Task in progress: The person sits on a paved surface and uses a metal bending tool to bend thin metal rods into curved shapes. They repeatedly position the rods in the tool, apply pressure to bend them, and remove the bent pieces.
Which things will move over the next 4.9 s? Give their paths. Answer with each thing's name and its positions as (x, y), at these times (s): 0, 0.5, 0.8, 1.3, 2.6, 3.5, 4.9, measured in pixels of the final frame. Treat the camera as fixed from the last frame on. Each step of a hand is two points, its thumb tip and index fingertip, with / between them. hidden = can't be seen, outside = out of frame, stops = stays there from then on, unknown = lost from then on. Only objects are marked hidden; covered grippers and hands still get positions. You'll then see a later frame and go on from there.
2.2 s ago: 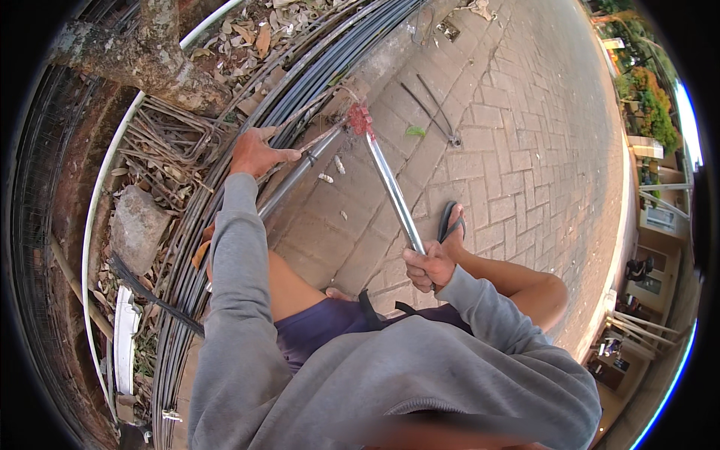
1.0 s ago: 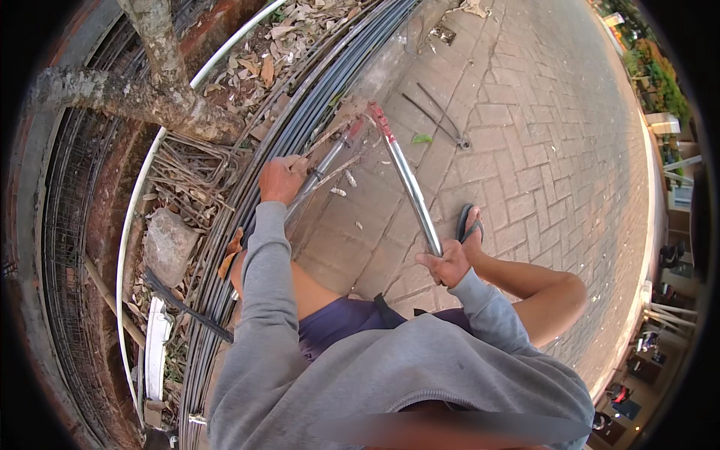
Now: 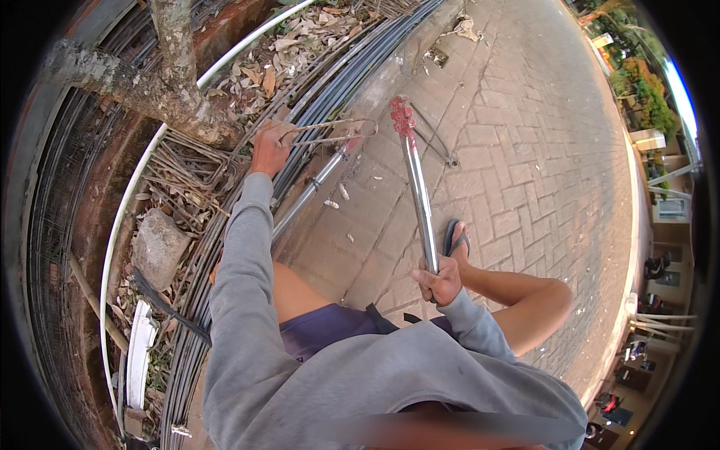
chrome bending tool with red head: (417, 189) (416, 184) (413, 186) (414, 191) (383, 186) (373, 190) (393, 210)
U-shaped bent metal rod: (328, 130) (332, 134) (335, 128) (338, 125) (338, 120) (336, 120) (371, 166)
left hand: (294, 135)/(294, 129) (305, 137)/(302, 131) (307, 128)/(304, 124) (303, 126)/(310, 119) (304, 117)/(318, 107) (303, 118)/(316, 106) (361, 196)/(368, 192)
right hand: (414, 272)/(424, 278) (409, 272)/(422, 278) (408, 273)/(421, 278) (411, 278)/(421, 284) (366, 260)/(380, 270) (353, 256)/(366, 267) (402, 230)/(400, 234)

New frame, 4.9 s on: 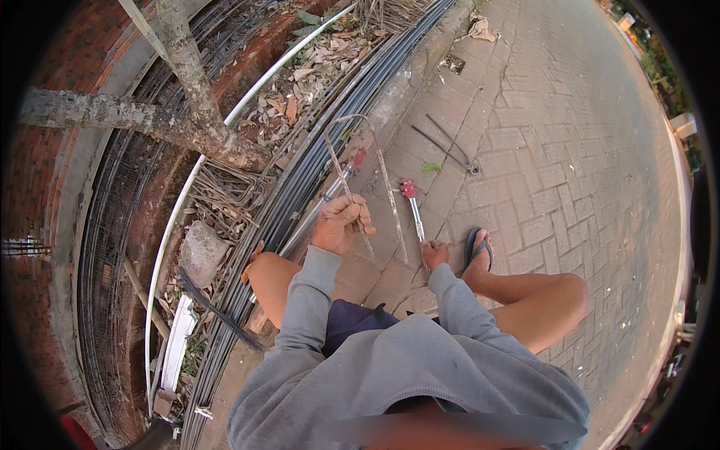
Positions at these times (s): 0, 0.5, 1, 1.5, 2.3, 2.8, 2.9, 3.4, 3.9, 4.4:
chrome bending tool with red head: (417, 220) (421, 236) (421, 236) (421, 236) (421, 236) (421, 236) (421, 236) (424, 233) (422, 214) (412, 203)
U-shaped bent metal rod: (362, 180) (375, 191) (358, 188) (344, 188) (327, 180) (325, 151) (327, 148) (330, 155) stops
left hand: (354, 207)/(362, 203) (378, 220)/(366, 198) (304, 209)/(325, 169) (294, 191)/(314, 157) (291, 201)/(290, 176) (283, 151)/(308, 130) (293, 141)/(306, 126) (298, 142)/(317, 132) (304, 140)/(320, 131) (305, 141)/(322, 132)
right hand: (423, 239)/(422, 244) (396, 205)/(390, 203) (410, 197)/(404, 181) (390, 206)/(384, 200) (422, 201)/(428, 179) (427, 234)/(432, 228) (427, 242)/(435, 234) (428, 272)/(434, 268) (440, 259)/(450, 250) (441, 248)/(451, 238)

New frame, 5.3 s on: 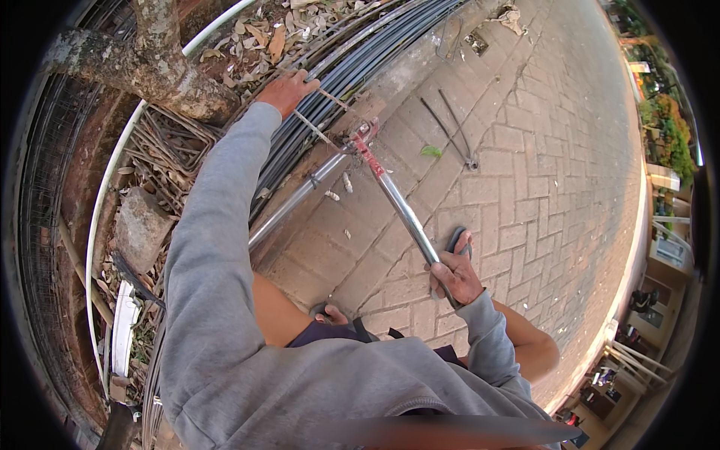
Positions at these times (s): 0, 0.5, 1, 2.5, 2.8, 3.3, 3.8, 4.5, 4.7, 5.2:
chrome bending tool with red head: (405, 211) (420, 202) (416, 202) (414, 218) (433, 234) (411, 254) (403, 286) stops
U-shaped bent metal rod: (324, 116) (326, 118) (326, 117) (325, 109) (271, 175) (280, 197) (349, 180) (367, 191) (376, 194) (373, 179)
left hand: (291, 91)/(313, 83) (292, 92)/(313, 83) (293, 92)/(314, 84) (287, 98)/(305, 74) (220, 175)/(221, 149) (243, 168)/(269, 149) (349, 214)/(355, 193) (351, 214)/(361, 203) (353, 223)/(365, 211) (335, 226)/(343, 206)
right hand: (436, 266)/(434, 277) (454, 251)/(448, 266) (450, 250)/(444, 270) (435, 268)/(448, 264) (438, 267)/(447, 272) (399, 262)/(410, 261) (410, 231)/(405, 230) (398, 229)/(386, 236) (404, 236)/(390, 248) (401, 229)/(383, 219)

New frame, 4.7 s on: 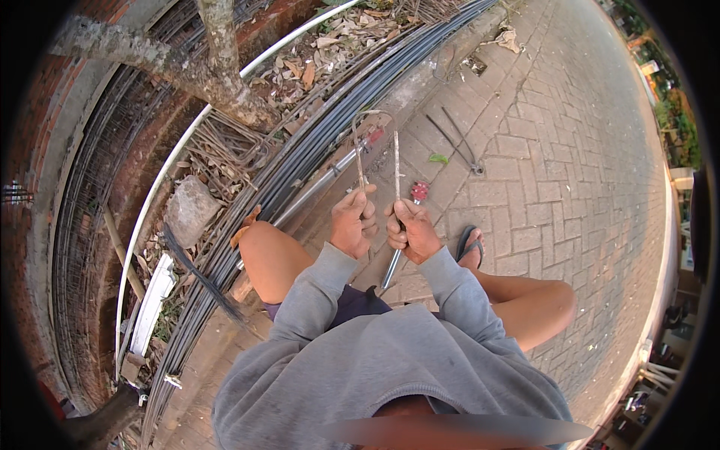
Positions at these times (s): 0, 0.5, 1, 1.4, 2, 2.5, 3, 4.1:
chrome bending tool with red head: (399, 247) (399, 247) (399, 247) (420, 229) (501, 160) (517, 181) (410, 165) (373, 159)
U-shaped bent metal rod: (378, 171) (371, 153) (360, 136) (357, 143) (358, 121) stops
left hand: (361, 194)/(372, 188) (344, 184)/(352, 176) (365, 140)/(369, 130) (360, 157)/(364, 145) (338, 117)/(328, 114) (336, 98)/(346, 97) (346, 100)/(349, 100) (343, 107)/(341, 108)
right hand: (401, 202)/(391, 214) (396, 192)/(385, 193) (401, 237)/(415, 237) (392, 242)/(403, 242) (432, 171)/(436, 178) (433, 216)/(434, 226) (385, 219)/(390, 229) (352, 181)/(358, 197)

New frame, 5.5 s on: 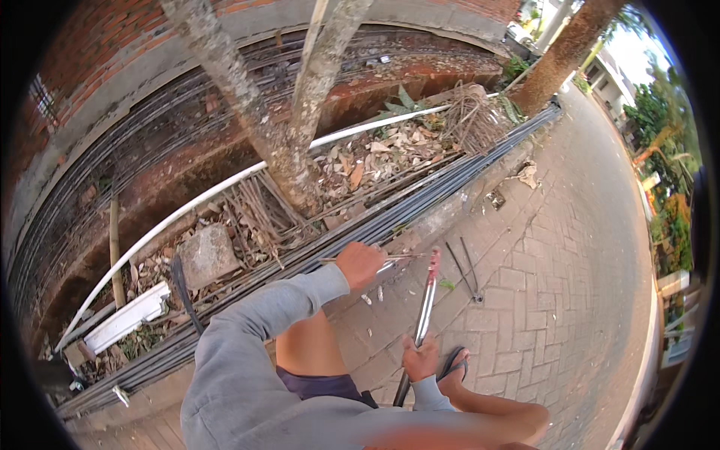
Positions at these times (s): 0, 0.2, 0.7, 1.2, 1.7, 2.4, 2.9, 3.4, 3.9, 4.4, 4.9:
chrome bending tool with red head: (423, 321) (428, 336) (414, 361) (416, 352) stops
U-shaped bent metal rod: (385, 258) (338, 270) (263, 215) hidden hidden hidden hidden hidden hidden hidden hidden
long-handled black pincers: (467, 271) (467, 271) (467, 271) (467, 271) (467, 271) (467, 271) (467, 271) (467, 271) (461, 254) (472, 245) (472, 245)
left hand: (371, 263)/(375, 254) (321, 259)/(329, 254) (250, 204)/(261, 193) (287, 237)/(287, 222) (355, 286)/(354, 260) (394, 256)/(389, 246) (383, 258)/(380, 250) (371, 314)/(352, 288) (374, 287)/(356, 257) (367, 294)/(341, 263) (373, 290)/(347, 260)
right hand: (409, 337)/(414, 343) (417, 338)/(421, 343) (404, 365)/(413, 366) (406, 360)/(412, 356) (505, 345)/(511, 333) (484, 300)/(483, 287) (446, 282)/(446, 274) (463, 276)/(472, 262) (470, 277)/(473, 268) (544, 312)/(542, 312) (573, 277)/(570, 274)

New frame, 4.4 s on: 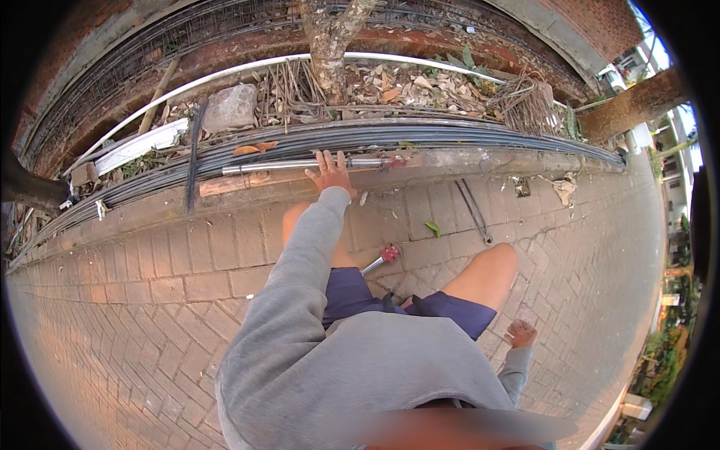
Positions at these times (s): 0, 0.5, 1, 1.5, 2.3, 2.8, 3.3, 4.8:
bundle of bent rusty rods: (523, 106) (523, 106) (523, 106) (523, 106) (523, 106) (523, 106) (518, 103) (550, 127)
left hand: (348, 193)/(338, 153) (355, 192)/(345, 154) (361, 174)/(349, 142) (466, 188)/(455, 148) (466, 185)/(457, 147) (464, 183)/(458, 147) (462, 185)/(453, 149) (486, 153)/(464, 134)
right hand: (516, 319)/(515, 319) (560, 272)/(558, 269) (475, 217)/(477, 204) (501, 179)/(498, 173) (516, 79)/(520, 77) (520, 89)/(524, 85) (529, 100)/(538, 87) (542, 153)/(562, 145)

